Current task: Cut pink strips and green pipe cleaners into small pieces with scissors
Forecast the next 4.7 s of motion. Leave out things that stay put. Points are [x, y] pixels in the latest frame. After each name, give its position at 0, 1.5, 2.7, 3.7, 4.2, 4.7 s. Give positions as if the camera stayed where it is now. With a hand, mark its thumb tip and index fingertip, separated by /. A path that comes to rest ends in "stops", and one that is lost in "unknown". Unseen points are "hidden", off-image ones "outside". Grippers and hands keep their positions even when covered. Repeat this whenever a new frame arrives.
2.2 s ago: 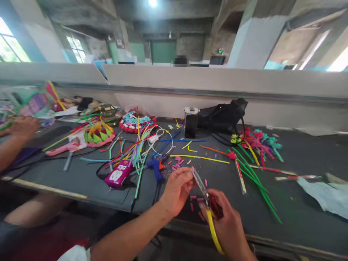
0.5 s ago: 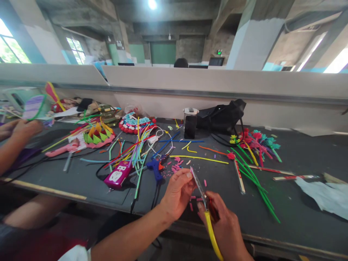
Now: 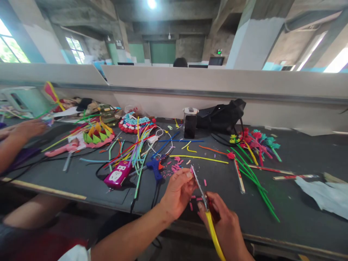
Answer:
yellow-handled scissors: [206, 204] [229, 195] [207, 202] [207, 203] [211, 202] [232, 205]
short pink strip: [192, 170] [209, 192] [191, 170] [192, 171] [193, 169] [186, 174]
left hand: [193, 175]/[192, 176] [206, 195]/[206, 198] [193, 173]/[191, 175] [194, 174]/[192, 176] [194, 173]/[192, 174] [183, 172]/[187, 172]
right hand: [201, 206]/[202, 200] [215, 194]/[219, 186] [202, 203]/[206, 196] [203, 204]/[205, 198] [205, 203]/[207, 197] [221, 201]/[224, 195]

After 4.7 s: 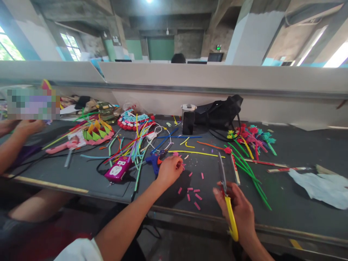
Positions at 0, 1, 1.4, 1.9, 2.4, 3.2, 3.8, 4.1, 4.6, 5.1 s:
yellow-handled scissors: [226, 194] [235, 188] [232, 211] outside outside outside outside outside outside outside
short pink strip: [202, 175] [206, 186] [207, 192] outside outside outside outside outside hidden hidden
left hand: [181, 166]/[184, 165] [204, 177]/[204, 178] [202, 195]/[203, 197] outside outside outside outside outside outside outside
right hand: [215, 191]/[219, 185] [227, 191]/[226, 184] [223, 215]/[225, 205] outside outside outside outside outside outside outside

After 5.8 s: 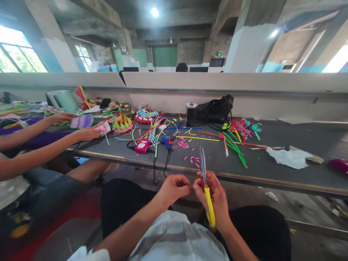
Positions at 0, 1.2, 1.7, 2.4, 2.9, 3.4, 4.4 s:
yellow-handled scissors: [206, 186] [195, 197] [204, 190] [208, 187] [209, 190] [194, 198] [195, 195]
short pink strip: [192, 186] [184, 169] [187, 172] hidden hidden [185, 168] [188, 168]
left hand: [193, 188]/[190, 189] [186, 172]/[186, 174] [187, 176]/[186, 179] [195, 194]/[194, 197] [193, 193]/[191, 194] [184, 172]/[184, 175] [188, 171]/[188, 174]
right hand: [196, 184]/[199, 174] [195, 200]/[195, 191] [195, 191]/[197, 184] [198, 187]/[201, 178] [197, 187]/[201, 179] [191, 197]/[195, 189] [193, 196]/[194, 191]

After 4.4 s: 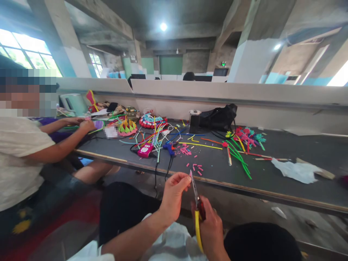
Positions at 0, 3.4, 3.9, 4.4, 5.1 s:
yellow-handled scissors: [197, 204] hidden hidden hidden [202, 151]
short pink strip: [190, 175] hidden [196, 155] stops
short pink strip: [188, 165] [188, 165] [188, 165] [189, 154] [191, 137]
left hand: [191, 178]/[190, 181] [199, 216]/[201, 224] [191, 168]/[193, 168] [186, 161]/[187, 162] [191, 133]/[190, 136]

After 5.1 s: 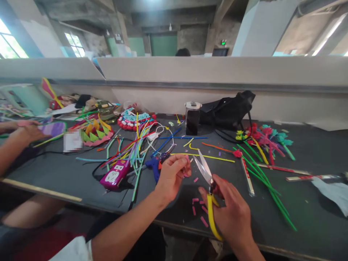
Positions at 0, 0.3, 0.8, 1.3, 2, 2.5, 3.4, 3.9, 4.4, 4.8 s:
yellow-handled scissors: [210, 190] [202, 191] [204, 194] [204, 194] [206, 195] [222, 191] [223, 195] [205, 194] stops
left hand: [188, 159]/[188, 163] [187, 163]/[186, 164] [190, 165]/[189, 167] [190, 166]/[189, 167] [190, 165]/[189, 167] [204, 191]/[203, 192] [203, 195]/[201, 197] [187, 164]/[186, 165] [189, 166]/[188, 167] [189, 166]/[189, 168]
right hand: [203, 190]/[210, 177] [199, 192]/[202, 180] [200, 196]/[204, 186] [200, 196]/[204, 187] [202, 195]/[204, 186] [209, 189]/[214, 177] [209, 191]/[212, 180] [203, 196]/[205, 183] [205, 197]/[205, 185] [207, 197]/[204, 184]

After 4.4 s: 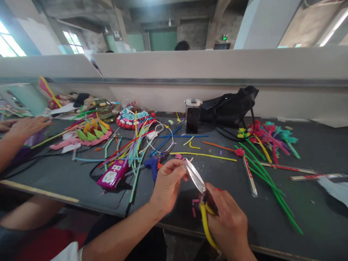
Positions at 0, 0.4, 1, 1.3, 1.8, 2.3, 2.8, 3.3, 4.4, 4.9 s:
yellow-handled scissors: [204, 196] [204, 196] [221, 198] [226, 198] [225, 202] [207, 197] [205, 198] stops
short pink strip: [186, 163] [187, 163] [203, 186] [204, 191] [204, 202] [186, 164] stops
left hand: [188, 167]/[187, 168] [188, 167]/[188, 168] [198, 187]/[201, 189] [204, 196]/[205, 199] [204, 203]/[203, 204] [186, 168]/[185, 170] [189, 171]/[187, 172] [189, 170]/[187, 171] [191, 173]/[189, 171] [192, 173]/[188, 172]
right hand: [205, 198]/[204, 186] [207, 198]/[204, 185] [209, 194]/[214, 183] [211, 195]/[215, 184] [210, 198]/[212, 187] [203, 199]/[207, 185] [204, 200]/[205, 188] [205, 200]/[204, 188] [204, 203]/[203, 191] [204, 203]/[202, 191]

